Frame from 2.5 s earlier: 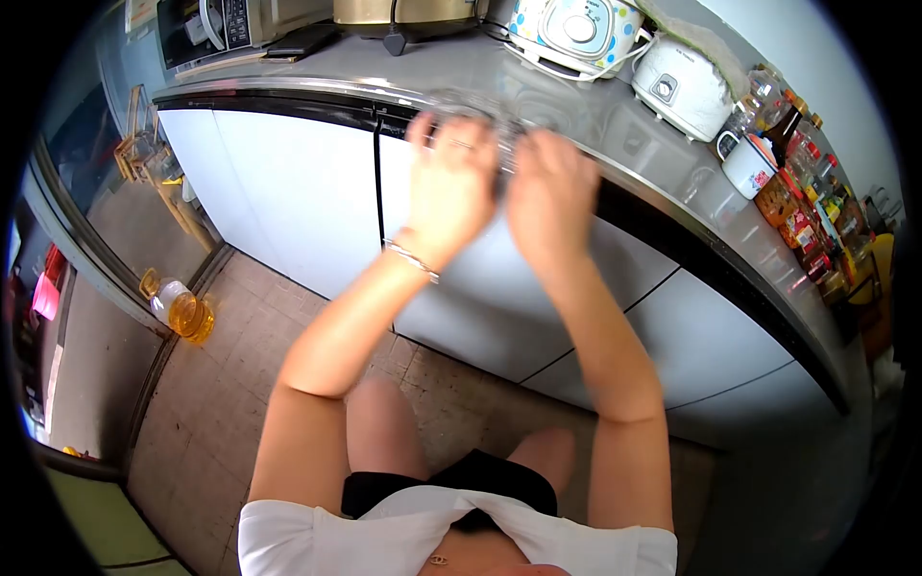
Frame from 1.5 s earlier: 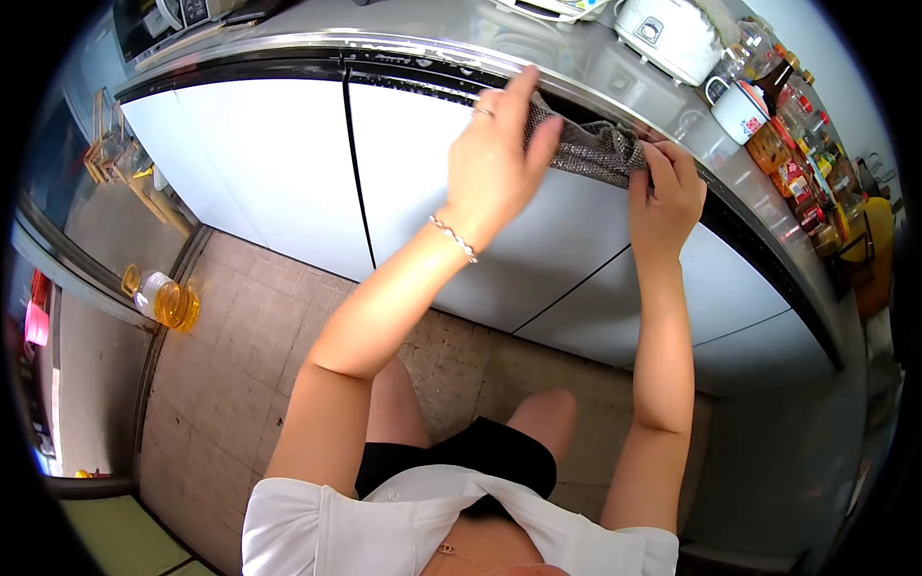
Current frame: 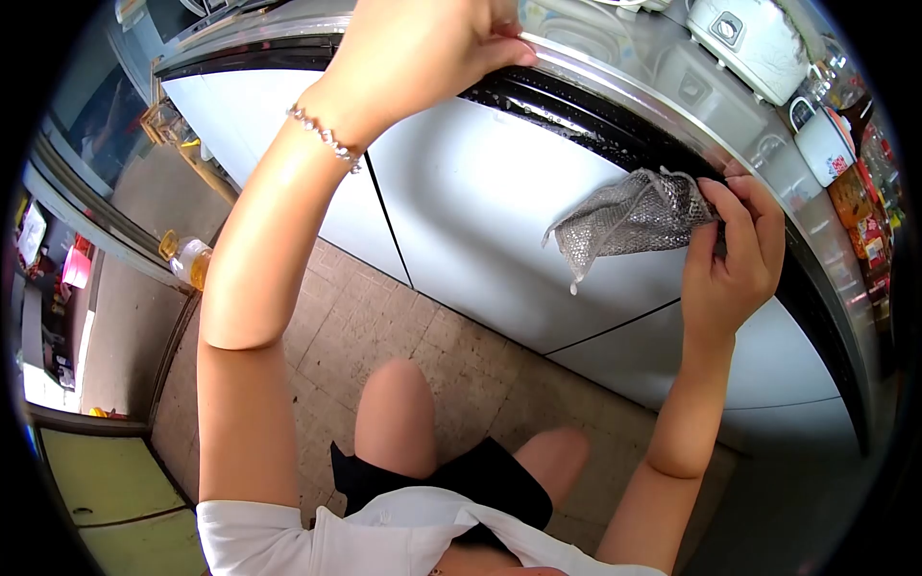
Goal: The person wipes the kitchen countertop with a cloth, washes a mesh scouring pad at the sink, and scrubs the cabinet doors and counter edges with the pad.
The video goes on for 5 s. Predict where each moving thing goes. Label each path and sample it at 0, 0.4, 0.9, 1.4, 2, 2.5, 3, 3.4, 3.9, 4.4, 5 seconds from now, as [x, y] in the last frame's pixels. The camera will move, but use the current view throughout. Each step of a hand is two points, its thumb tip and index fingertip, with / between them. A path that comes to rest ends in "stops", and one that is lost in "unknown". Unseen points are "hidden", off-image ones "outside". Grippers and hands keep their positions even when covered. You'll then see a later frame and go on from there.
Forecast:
gray mesh scouring pad: [634, 216] [642, 272] [606, 168] [670, 191] [838, 378] [772, 282] [842, 375] [722, 316] [737, 299] [724, 293] [660, 330]
left hand: [528, 52]/[502, 41] [607, 305]/[605, 275] [530, 184]/[543, 151] [661, 265]/[686, 218] [815, 411]/[829, 395] [733, 320]/[776, 299] [820, 402]/[830, 393] [700, 339]/[718, 334] [706, 328]/[730, 319] [690, 329]/[716, 312] [644, 346]/[666, 334]
right hand: [713, 217]/[710, 185] [689, 285]/[703, 275] [656, 227]/[681, 214] [698, 258]/[711, 229] [831, 393]/[843, 389] [757, 323]/[784, 303] [828, 389]/[838, 386] [727, 335]/[738, 333] [736, 323]/[742, 322] [728, 310]/[736, 306] [680, 337]/[683, 334]

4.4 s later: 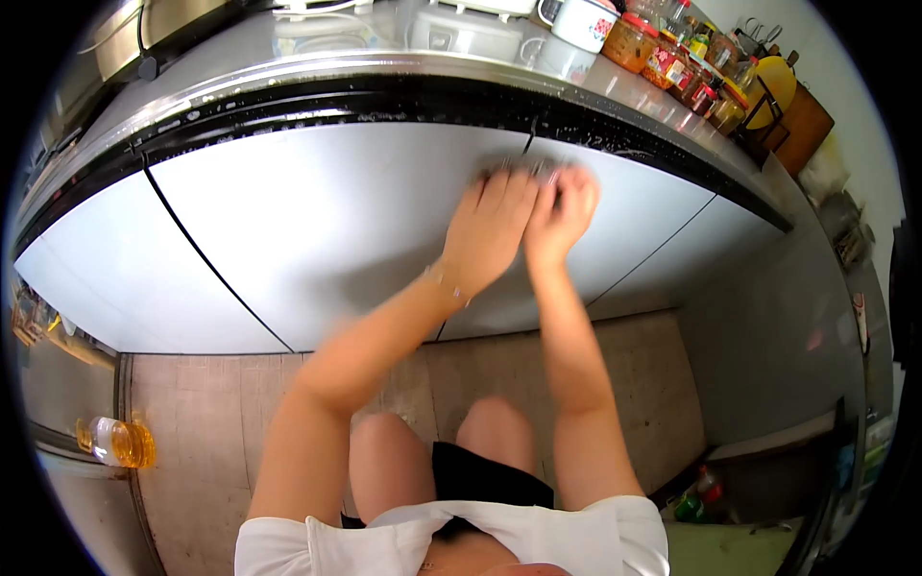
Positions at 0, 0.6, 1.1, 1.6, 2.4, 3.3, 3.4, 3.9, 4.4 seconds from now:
gray mesh scouring pad: [530, 171] [503, 241] [490, 233] [529, 251] [635, 196] [679, 188] [680, 187] [703, 183] [683, 206]
left hand: [519, 217]/[530, 188] [499, 263]/[509, 240] [494, 261]/[496, 232] [521, 276]/[537, 251] [622, 237]/[642, 215] [663, 230]/[678, 206] [661, 232]/[675, 210] [681, 226]/[691, 209] [664, 246]/[677, 229]
right hand: [544, 183]/[548, 175] [525, 236]/[525, 231] [514, 231]/[518, 226] [547, 250]/[552, 247] [646, 212]/[650, 210] [679, 207]/[686, 202] [676, 212]/[682, 207] [682, 219]/[697, 207] [663, 238]/[677, 227]

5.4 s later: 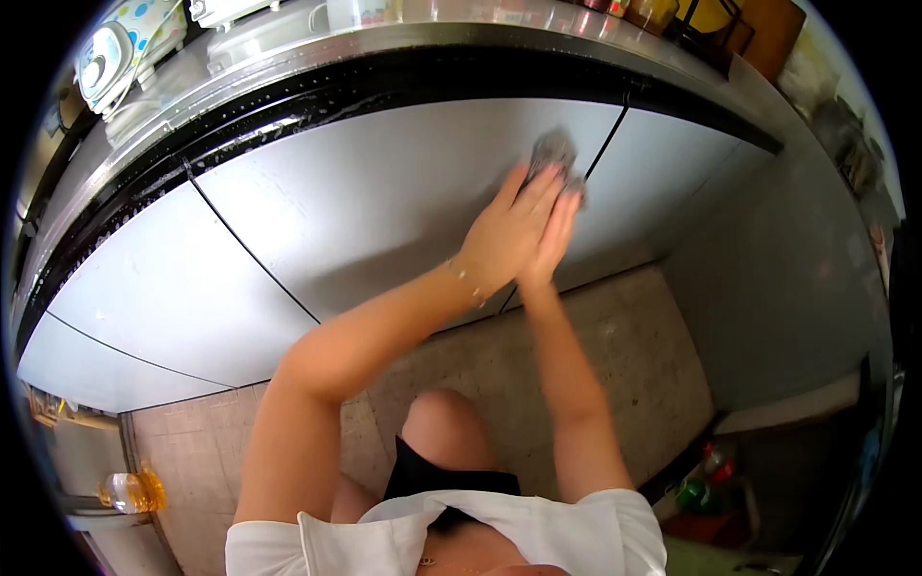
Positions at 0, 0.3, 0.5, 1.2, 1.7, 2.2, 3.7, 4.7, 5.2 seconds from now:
gray mesh scouring pad: [558, 161] [567, 147] [549, 183] [548, 181] [528, 190] [469, 274] [525, 260] [525, 262] [535, 236]
left hand: [542, 221]/[558, 192] [543, 214]/[557, 186] [528, 232]/[545, 205] [531, 231]/[548, 200] [521, 230]/[534, 195] [453, 305]/[465, 277] [508, 284]/[521, 265] [508, 293]/[521, 274] [521, 272]/[534, 251]
right hand: [535, 210]/[568, 186] [538, 208]/[569, 185] [530, 225]/[559, 200] [532, 217]/[564, 192] [538, 210]/[554, 177] [465, 296]/[479, 269] [518, 274]/[523, 264] [521, 278]/[524, 271] [533, 260]/[536, 250]

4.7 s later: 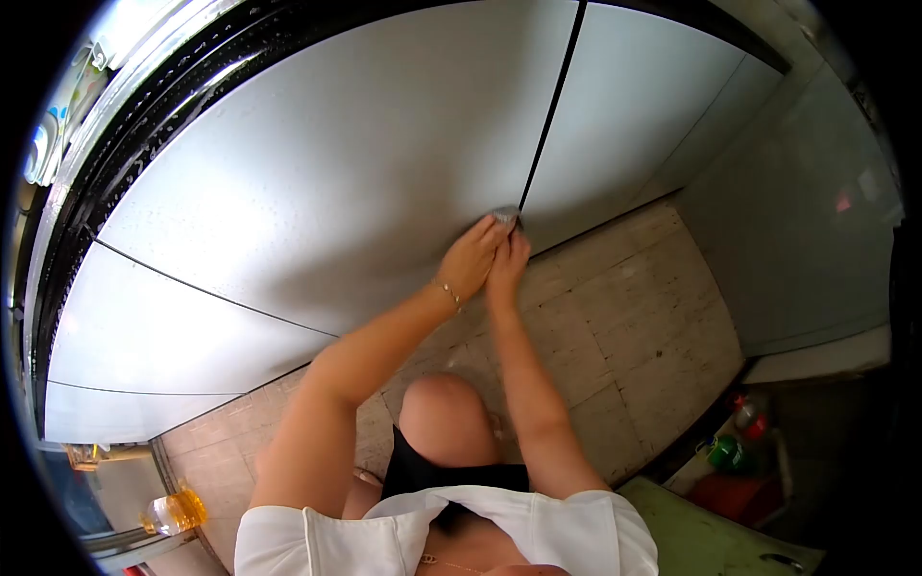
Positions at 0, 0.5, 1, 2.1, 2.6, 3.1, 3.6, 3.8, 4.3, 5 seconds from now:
gray mesh scouring pad: [506, 217] [508, 185] [501, 162] [464, 209] [482, 172] [470, 197] [477, 184] [465, 212] stops
left hand: [490, 256]/[502, 232] [495, 232]/[508, 204] [491, 220]/[502, 191] [468, 253]/[473, 223] [485, 233]/[487, 198] [482, 242]/[482, 208] [481, 241]/[482, 202] [458, 264]/[463, 227] [460, 270]/[463, 230] [468, 266]/[468, 224]
right hand: [503, 236]/[509, 227] [509, 215]/[513, 202] [503, 201]/[513, 181] [478, 225]/[481, 209] [493, 204]/[493, 187] [486, 215]/[487, 198] [502, 201]/[501, 188] [495, 197]/[500, 196] [493, 176]/[500, 186] [497, 176]/[501, 186]

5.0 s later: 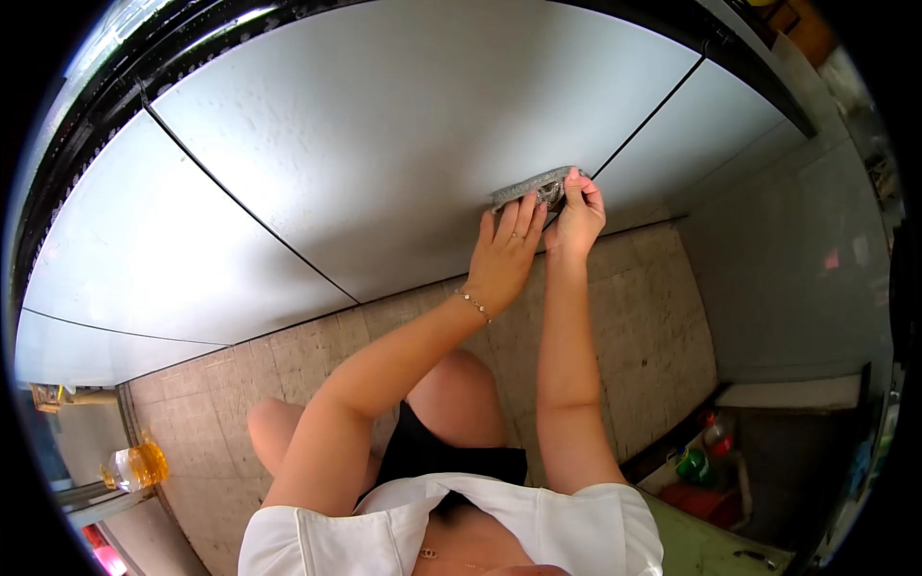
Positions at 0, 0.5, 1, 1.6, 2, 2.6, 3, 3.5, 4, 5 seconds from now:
gray mesh scouring pad: [539, 189] [510, 198] [492, 223] [537, 187] [496, 213] [442, 218] [423, 250] [396, 256] [360, 259] [344, 226]
left hand: [527, 245]/[541, 206] [484, 249]/[499, 216] [466, 251]/[483, 223] [504, 233]/[522, 201] [465, 247]/[479, 222] [405, 256]/[421, 230] [398, 276]/[407, 253] [383, 288]/[386, 263] [361, 291]/[352, 264] [404, 272]/[370, 243]
right hand: [575, 169]/[576, 180] [517, 206]/[539, 184] [498, 226]/[523, 197] [535, 202]/[559, 173] [489, 221]/[518, 187] [428, 240]/[451, 204] [411, 264]/[431, 227] [390, 281]/[398, 237] [359, 285]/[353, 246] [372, 280]/[340, 230]

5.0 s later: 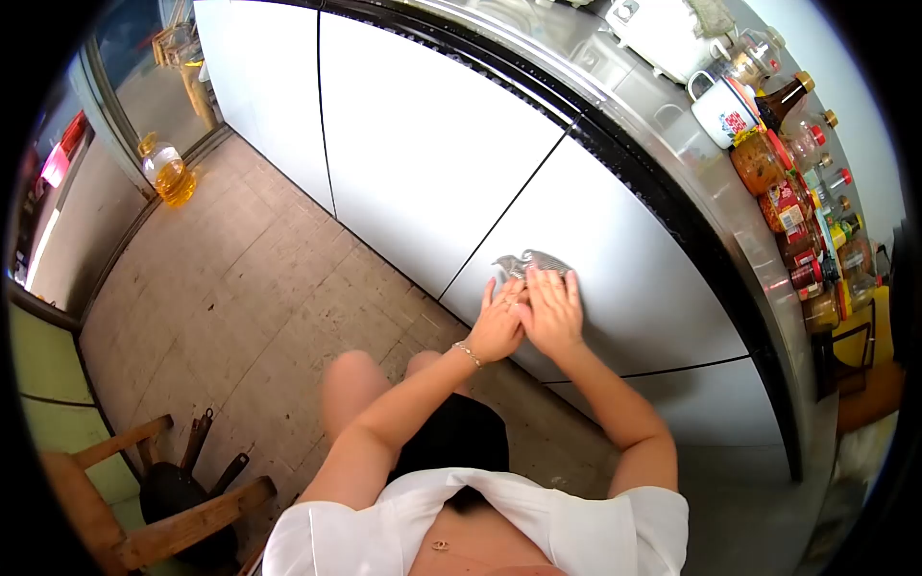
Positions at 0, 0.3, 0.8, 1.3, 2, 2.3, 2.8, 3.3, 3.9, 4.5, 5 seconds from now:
gray mesh scouring pad: [532, 266] [528, 253] [524, 251] [520, 253] [508, 254] [515, 260] [523, 239] [519, 269] [582, 249] [579, 278] [551, 304]
left hand: [524, 316]/[529, 286] [526, 300]/[527, 273] [516, 288]/[527, 268] [502, 280]/[517, 264] [485, 277]/[500, 266] [497, 281]/[508, 268] [502, 273]/[515, 259] [502, 291]/[515, 278] [557, 286]/[570, 274] [560, 302]/[569, 295] [533, 323]/[545, 314]
right hand: [518, 302]/[533, 267] [530, 291]/[531, 260] [524, 290]/[528, 263] [510, 290]/[523, 264] [490, 285]/[506, 261] [492, 286]/[513, 264] [498, 279]/[519, 254] [505, 297]/[520, 271] [558, 287]/[580, 264] [564, 309]/[581, 285] [545, 331]/[555, 308]

